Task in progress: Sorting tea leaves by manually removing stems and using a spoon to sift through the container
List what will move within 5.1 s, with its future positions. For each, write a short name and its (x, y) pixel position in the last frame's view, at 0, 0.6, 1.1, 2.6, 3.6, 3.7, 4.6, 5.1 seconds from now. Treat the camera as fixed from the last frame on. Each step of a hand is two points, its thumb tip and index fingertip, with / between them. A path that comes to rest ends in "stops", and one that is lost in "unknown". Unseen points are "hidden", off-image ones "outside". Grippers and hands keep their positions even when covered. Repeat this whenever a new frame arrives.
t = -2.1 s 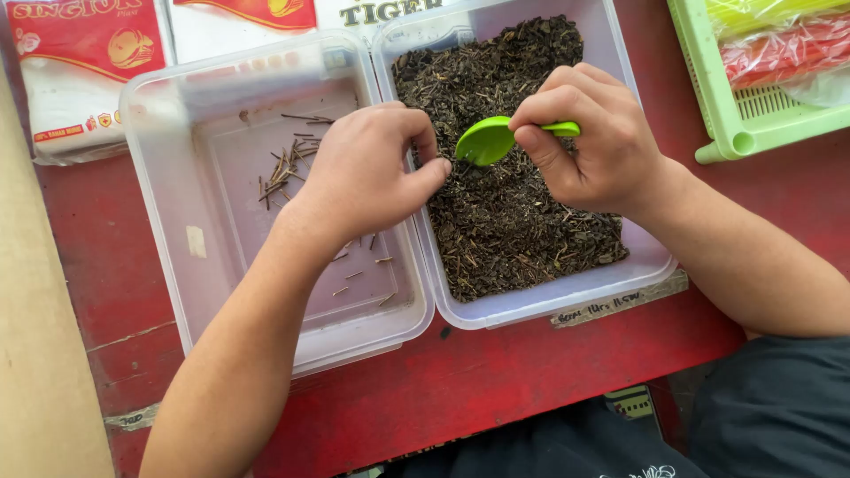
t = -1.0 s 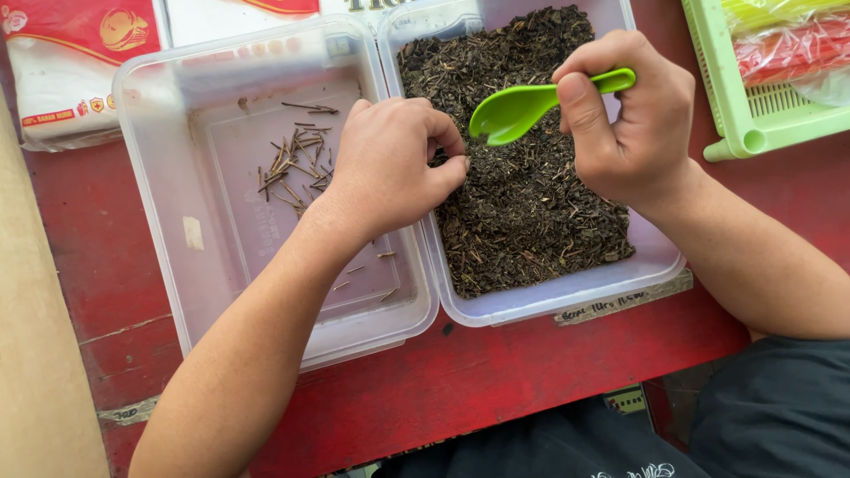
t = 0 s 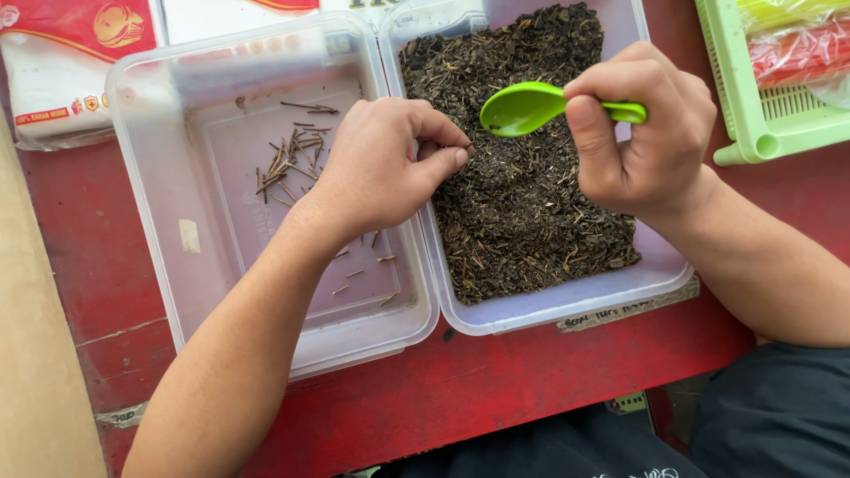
green plastic spoon: (547, 102) (569, 104) (554, 130) (541, 132) (533, 120) (532, 124) (539, 66) (553, 75)
thin brown tea stem: (470, 150) (464, 155) (459, 165) hidden (463, 154) (463, 162) hidden hidden
left hand: (460, 153)/(468, 152) (456, 162)/(455, 163) (459, 179)/(445, 167) (456, 115)/(435, 160) (462, 168)/(447, 167) (457, 173)/(447, 168) (421, 138)/(405, 151) (428, 121)/(417, 138)
right hand: (577, 101)/(579, 90) (612, 96)/(607, 89) (588, 160)/(579, 134) (564, 135)/(563, 125) (565, 80)/(563, 91) (561, 85)/(560, 96) (587, 68)/(559, 58) (587, 72)/(569, 67)

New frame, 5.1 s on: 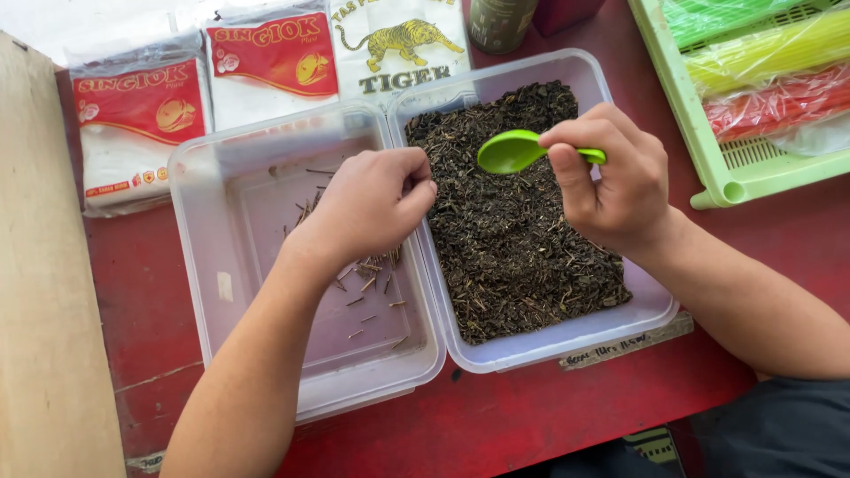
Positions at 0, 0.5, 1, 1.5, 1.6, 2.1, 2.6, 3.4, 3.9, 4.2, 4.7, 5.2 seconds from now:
green plastic spoon: (529, 146) (507, 143) (462, 111) (510, 158) (523, 147) (543, 146) (522, 142) (518, 177) (508, 142) (550, 93) (561, 100) (550, 98)
left hand: (428, 184)/(420, 197) (432, 189)/(417, 197) (425, 186)/(411, 200) (425, 187)/(409, 198) (424, 189)/(408, 199) (431, 190)/(416, 197) (432, 188)/(419, 197) (434, 182)/(423, 190) (438, 183)/(426, 187) (426, 177)/(425, 174) (429, 181)/(428, 179) (424, 178)/(425, 183)
right hand: (555, 144)/(542, 139) (525, 158)/(514, 140) (493, 116)/(473, 100) (542, 143)/(517, 141) (558, 143)/(539, 132) (572, 148)/(556, 142) (542, 149)/(532, 135) (553, 165)/(532, 165) (538, 171)/(518, 145) (566, 131)/(554, 100) (558, 126)/(560, 101) (565, 109)/(557, 90)

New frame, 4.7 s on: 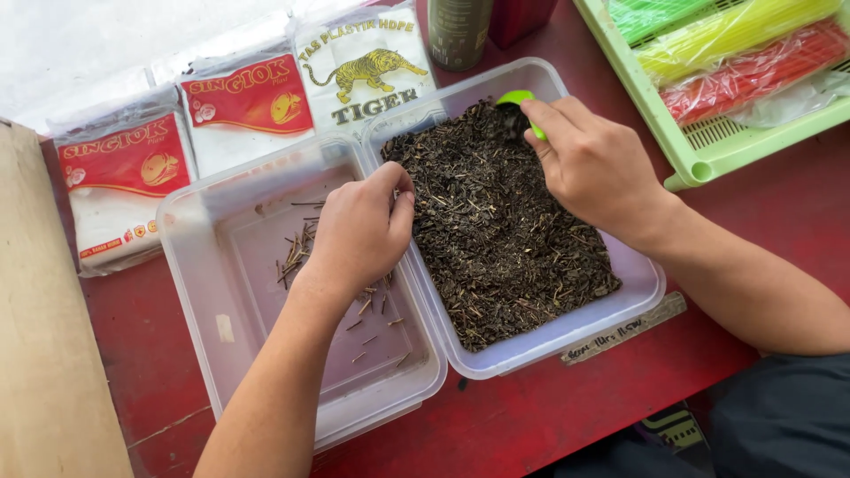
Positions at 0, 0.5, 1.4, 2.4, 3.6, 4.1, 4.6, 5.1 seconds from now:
green plastic spoon: (522, 105) (512, 105) (495, 120) (495, 137) (550, 169) (522, 193) (503, 218) (511, 190)
left hand: (409, 197)/(408, 195) (404, 195)/(406, 200) (400, 207)/(402, 196) (394, 204)/(398, 192) (402, 206)/(405, 198) (435, 199)/(402, 198) (471, 243)/(437, 218) (472, 228)/(451, 222)
right hand: (522, 130)/(522, 106) (528, 113)/(518, 96) (510, 119)/(499, 114) (511, 136)/(489, 133) (598, 145)/(570, 152) (552, 183)/(535, 181) (521, 218)/(513, 211) (514, 133)/(514, 160)

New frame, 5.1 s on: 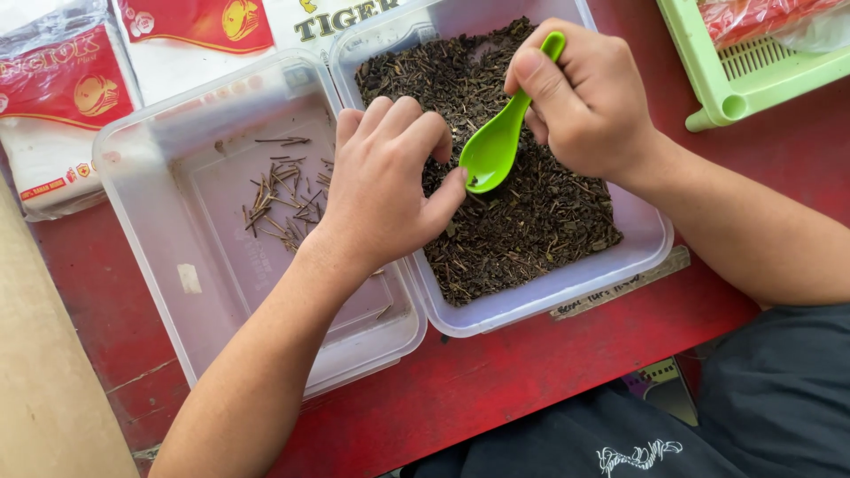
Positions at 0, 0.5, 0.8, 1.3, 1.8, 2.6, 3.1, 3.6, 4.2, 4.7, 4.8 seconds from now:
green plastic spoon: (507, 127) (496, 162) (505, 143) (510, 122) (510, 123) (542, 93) (526, 102) (525, 100) (531, 97) (529, 89) (528, 89)
thin brown tea stem: hidden hidden hidden (473, 183) (464, 162) (447, 123) (441, 131) (432, 114) (442, 114) (451, 113) (452, 119)
left hand: (460, 173)/(436, 165) (454, 197)/(447, 187) (465, 189)/(444, 163) (461, 196)/(478, 170) (481, 185)/(474, 191) (435, 125)/(448, 118) (426, 132)/(435, 134) (420, 113)/(429, 111) (426, 105)/(403, 152) (433, 112)/(443, 119) (436, 117)/(441, 132)
right hand: (514, 53)/(513, 89) (507, 143)/(508, 139) (508, 79)/(505, 109) (521, 43)/(520, 83) (518, 46)/(517, 86) (594, 35)/(569, 60) (563, 61)/(547, 80) (567, 54)/(550, 74) (583, 52)/(550, 72) (612, 40)/(547, 60) (608, 41)/(548, 62)

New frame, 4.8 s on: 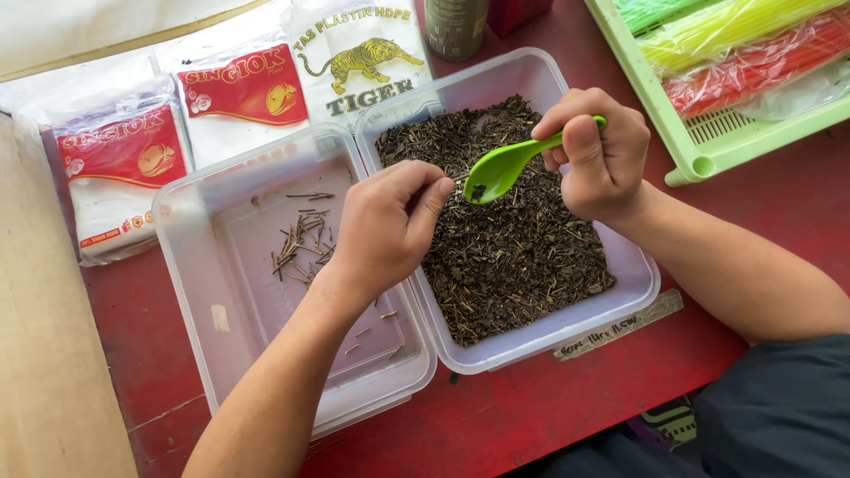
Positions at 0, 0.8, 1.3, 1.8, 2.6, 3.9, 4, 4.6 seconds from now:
green plastic spoon: (521, 155) (484, 165) (480, 167) (490, 159) (490, 151) (498, 168) (501, 162) (505, 158)
thin brown tea stem: (458, 179) (452, 204) (457, 207) (453, 212) (453, 209) hidden hidden hidden
left hand: (445, 178)/(449, 190) (437, 207)/(442, 212) (445, 210)/(454, 209) (437, 210)/(455, 211) (438, 209)/(443, 212) (444, 206)/(433, 214) (443, 208)/(433, 213) (330, 220)/(300, 258)
right hand: (582, 120)/(537, 134) (496, 145)/(482, 143) (505, 152)/(483, 155) (519, 148)/(503, 146) (521, 138)/(509, 137) (518, 151)/(512, 149) (531, 137)/(518, 143) (534, 143)/(525, 141)

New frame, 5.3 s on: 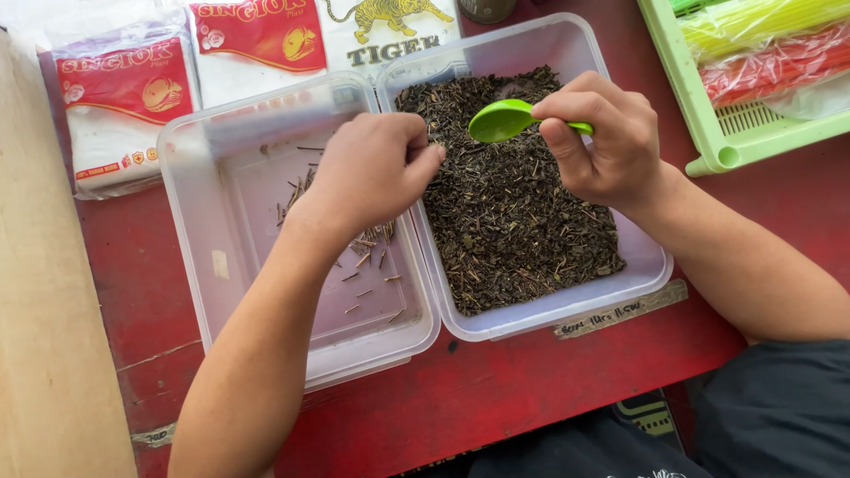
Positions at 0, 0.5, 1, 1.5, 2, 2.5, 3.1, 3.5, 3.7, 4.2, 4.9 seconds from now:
green plastic spoon: (521, 118) (511, 125) (525, 133) (525, 137) (524, 136) (524, 131) (539, 108) (535, 121) (542, 119) (543, 102) (547, 123)
thin brown tea stem: hidden hidden hidden hidden (484, 168) hidden hidden hidden hidden hidden (450, 170)
left hand: (436, 149)/(407, 171) (432, 151)/(406, 173) (438, 149)/(405, 170) (475, 188)/(465, 182) (474, 176)/(464, 181) (443, 157)/(430, 164) (427, 150)/(411, 177) (442, 178)/(437, 178) (441, 179)/(437, 176) (433, 167)/(428, 178) (433, 180)/(433, 182)
right hand: (546, 125)/(539, 112) (537, 109)/(528, 110) (559, 123)/(547, 122) (547, 114)/(536, 120) (549, 112)/(539, 117) (554, 103)/(543, 110) (561, 112)/(557, 106) (566, 115)/(547, 111) (566, 155)/(549, 129) (570, 133)/(559, 109) (586, 131)/(567, 115)

